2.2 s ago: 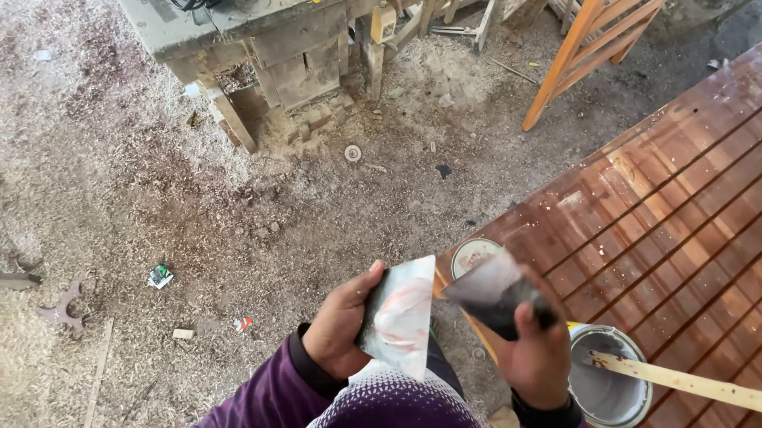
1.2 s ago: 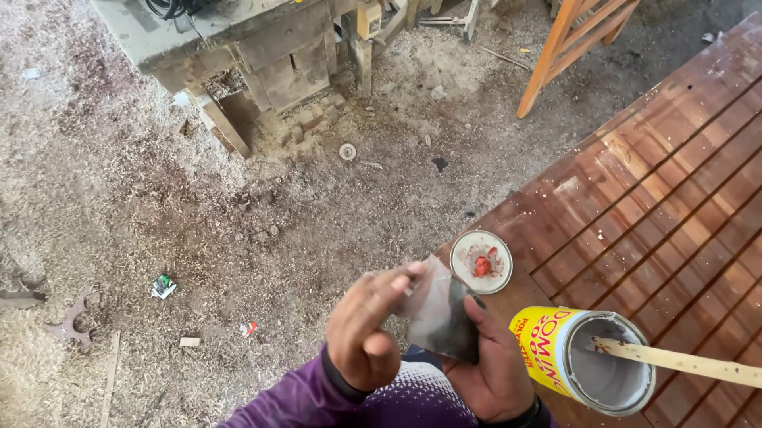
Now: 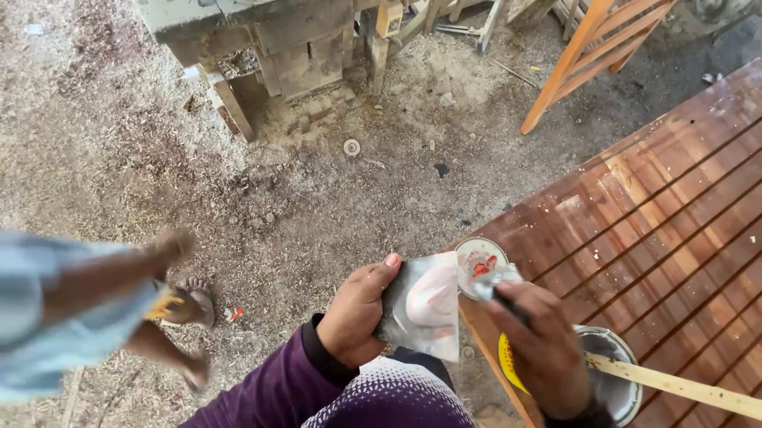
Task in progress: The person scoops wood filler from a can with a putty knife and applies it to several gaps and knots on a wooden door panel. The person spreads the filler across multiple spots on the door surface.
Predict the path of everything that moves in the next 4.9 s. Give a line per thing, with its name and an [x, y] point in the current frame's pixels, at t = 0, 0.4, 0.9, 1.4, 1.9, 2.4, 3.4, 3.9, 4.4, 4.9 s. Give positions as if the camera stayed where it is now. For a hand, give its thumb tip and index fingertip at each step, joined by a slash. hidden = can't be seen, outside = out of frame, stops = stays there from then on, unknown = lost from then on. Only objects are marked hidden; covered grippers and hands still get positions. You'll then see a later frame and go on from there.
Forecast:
wide metal putty scraper with black grip: [419, 304] [430, 312] [413, 297] [404, 253] [459, 299] [360, 321] outside outside outside outside
metal putty scraper with black grip: [500, 290] [503, 305] [453, 317] [485, 306] [460, 336] [419, 293] outside outside outside outside
left hand: [394, 257]/[430, 270] [408, 270]/[433, 284] [386, 269]/[413, 280] [355, 261]/[390, 242] [429, 381]/[443, 312] [370, 374]/[356, 328] outside outside outside outside
right hand: [507, 321]/[496, 302] [510, 370]/[474, 318] [453, 371]/[436, 349] [508, 307]/[508, 273] [478, 293]/[444, 269] [447, 274]/[417, 245] outside outside outside outside

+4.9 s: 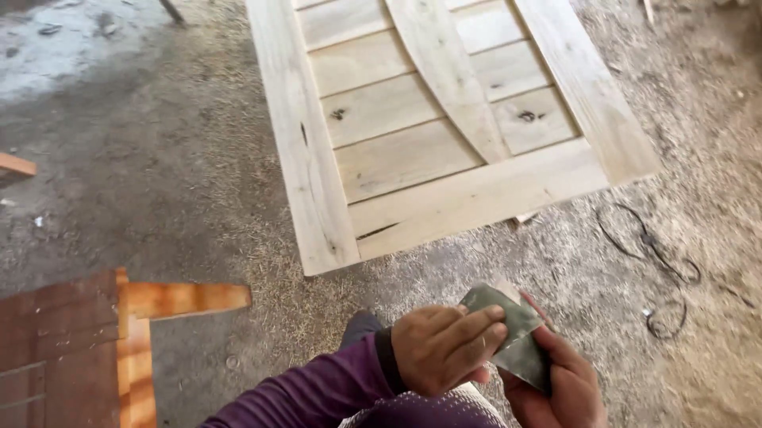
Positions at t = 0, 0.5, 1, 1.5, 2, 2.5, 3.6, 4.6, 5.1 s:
wide metal putty scraper with black grip: [500, 314] [385, 264] [293, 226] [291, 206] [258, 195] [252, 213] [247, 224] [239, 230] [233, 231]
metal putty scraper with black grip: [526, 351] [378, 290] [414, 253] [296, 216] [406, 227] [392, 231] hidden [348, 250] [376, 261]
left hand: [493, 378]/[496, 324] [365, 246]/[395, 254] [274, 202]/[305, 204] [270, 189]/[307, 200] [221, 182]/[256, 184] [216, 201]/[251, 203] [212, 211]/[245, 211] [204, 217]/[235, 217] [195, 215]/[229, 212]
right hand: [540, 319]/[512, 292] [398, 315]/[381, 300] [421, 267]/[425, 238] [295, 245]/[275, 223] [408, 244]/[389, 230] [396, 254]/[376, 237] [367, 255]/[364, 239] [359, 270]/[352, 249] [375, 286]/[356, 265]

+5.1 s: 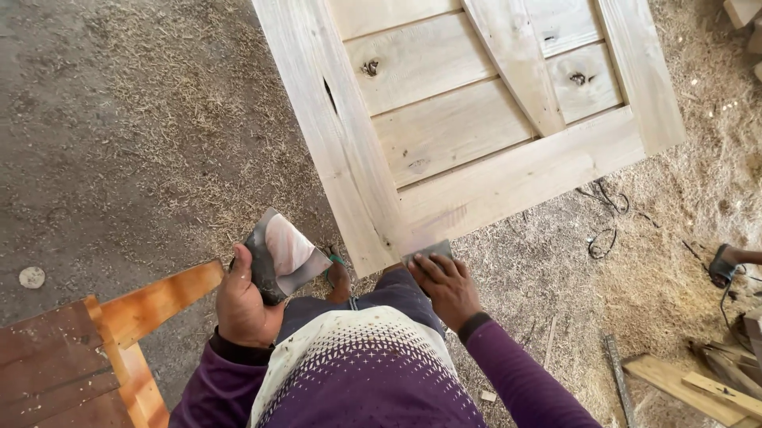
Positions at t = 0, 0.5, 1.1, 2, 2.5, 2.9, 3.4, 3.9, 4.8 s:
wide metal putty scraper with black grip: [283, 256] [287, 253] [281, 259] [273, 266] [267, 269] [259, 276] [257, 269] [264, 280] [458, 260]
metal putty scraper with black grip: [429, 253] [400, 253] [413, 196] [392, 216] [381, 227] [397, 248] [395, 255] [419, 258] [492, 267]
left hand: [231, 245]/[267, 228] [240, 243]/[274, 225] [230, 253]/[263, 232] [221, 264]/[259, 241] [215, 269]/[251, 246] [207, 278]/[240, 254] [206, 269]/[242, 246] [213, 268]/[250, 239] [463, 315]/[457, 266]
right hand: [430, 280]/[408, 260] [408, 273]/[402, 251] [416, 216]/[393, 200] [397, 234]/[372, 225] [395, 231]/[375, 218] [400, 268]/[377, 255] [398, 283]/[380, 254] [366, 258]/[362, 240] [505, 250]/[475, 222]

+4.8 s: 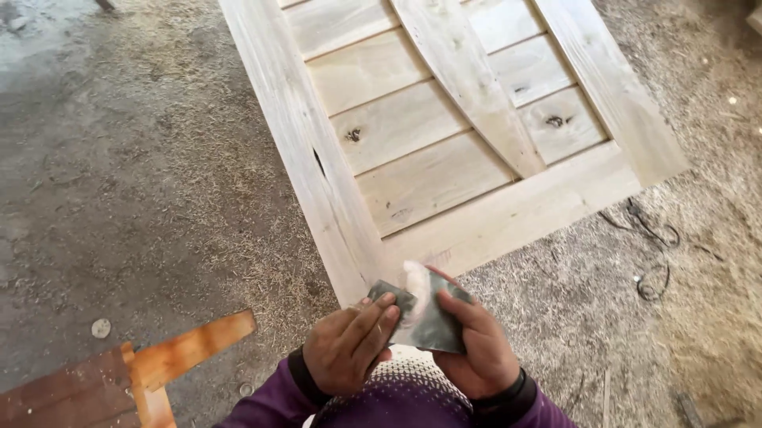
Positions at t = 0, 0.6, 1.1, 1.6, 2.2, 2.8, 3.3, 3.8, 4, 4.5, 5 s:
wide metal putty scraper with black grip: [391, 302] [347, 284] [305, 252] [267, 283] [260, 295] [201, 247] [147, 156] [181, 98] [155, 41] [168, 45] [175, 32]
metal putty scraper with black grip: [435, 309] [400, 256] [382, 265] [405, 213] [403, 216] hidden hidden [214, 123] [338, 116] [356, 133] [352, 130]
left hand: [393, 355]/[391, 308] [310, 268]/[344, 255] [268, 246]/[301, 233] [223, 285]/[249, 270] [214, 297]/[240, 281] [153, 244]/[185, 235] [101, 144]/[153, 146] [144, 79]/[186, 94] [107, 16]/[163, 30] [122, 17]/[166, 33] outside/[174, 22]
right hand: [443, 292]/[420, 267] [416, 288]/[397, 274] [401, 281]/[366, 276] [408, 232]/[390, 217] [414, 221]/[393, 222] [353, 132]/[340, 127] [287, 143]/[274, 133] [223, 147]/[199, 126] [346, 129]/[324, 121] [358, 160]/[340, 137] [347, 143]/[338, 131]

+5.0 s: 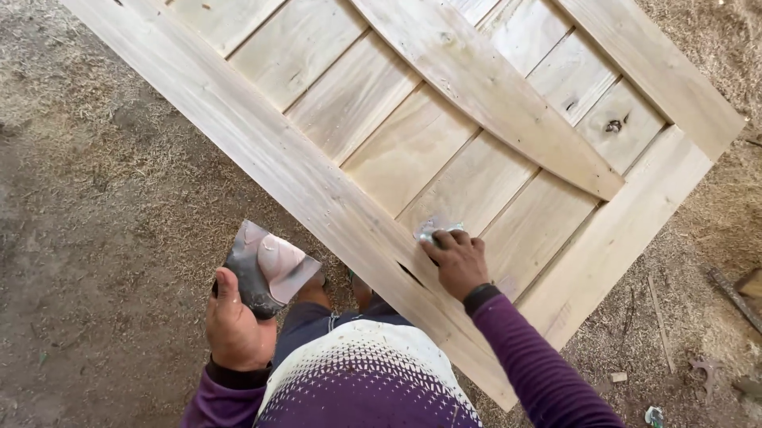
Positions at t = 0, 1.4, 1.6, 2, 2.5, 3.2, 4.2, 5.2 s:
wide metal putty scraper with black grip: [267, 267] [255, 286] [251, 292] [253, 297] [268, 265] [314, 79] [297, 33] [282, 34]
metal putty scraper with black grip: [441, 235] [445, 234] [450, 233] [441, 229] [464, 258] [424, 222] [425, 212] hidden
left hand: [213, 272]/[251, 248] [203, 292]/[238, 265] [200, 299]/[234, 271] [204, 308]/[233, 278] [221, 262]/[250, 241] [295, 36]/[325, 60] outside/[313, 18] outside/[297, 18]
right hand: [445, 253]/[423, 240] [460, 258]/[431, 248] [466, 249]/[433, 244] [449, 261]/[428, 244] [475, 271]/[454, 253] [404, 231]/[433, 215] [410, 194]/[438, 209] [452, 266]/[441, 248]

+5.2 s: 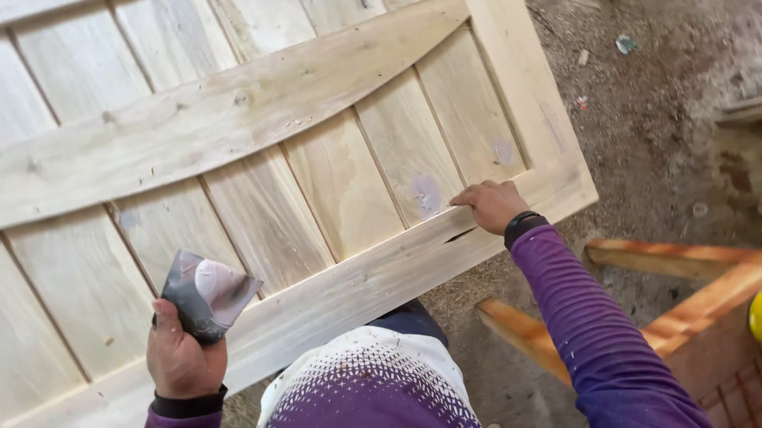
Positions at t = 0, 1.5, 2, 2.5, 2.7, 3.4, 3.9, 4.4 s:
wide metal putty scraper with black grip: [207, 295] [338, 287] [335, 275] [289, 308] [284, 305] [292, 289] [292, 292] [286, 306]
metal putty scraper with black grip: hidden [471, 229] [471, 230] [432, 209] [431, 209] [437, 200] [431, 206] [450, 212]
left hand: [150, 302]/[189, 271] [297, 298]/[307, 264] [292, 282]/[314, 254] [243, 328]/[266, 296] [241, 323]/[262, 291] [247, 305]/[268, 275] [246, 307]/[266, 276] [240, 327]/[260, 290]
right hand: [478, 203]/[454, 203] [483, 253]/[458, 243] [484, 226]/[470, 225] [434, 204]/[424, 207] [434, 206]/[423, 208] [438, 199]/[427, 200] [440, 205]/[427, 210] [437, 207]/[427, 210]

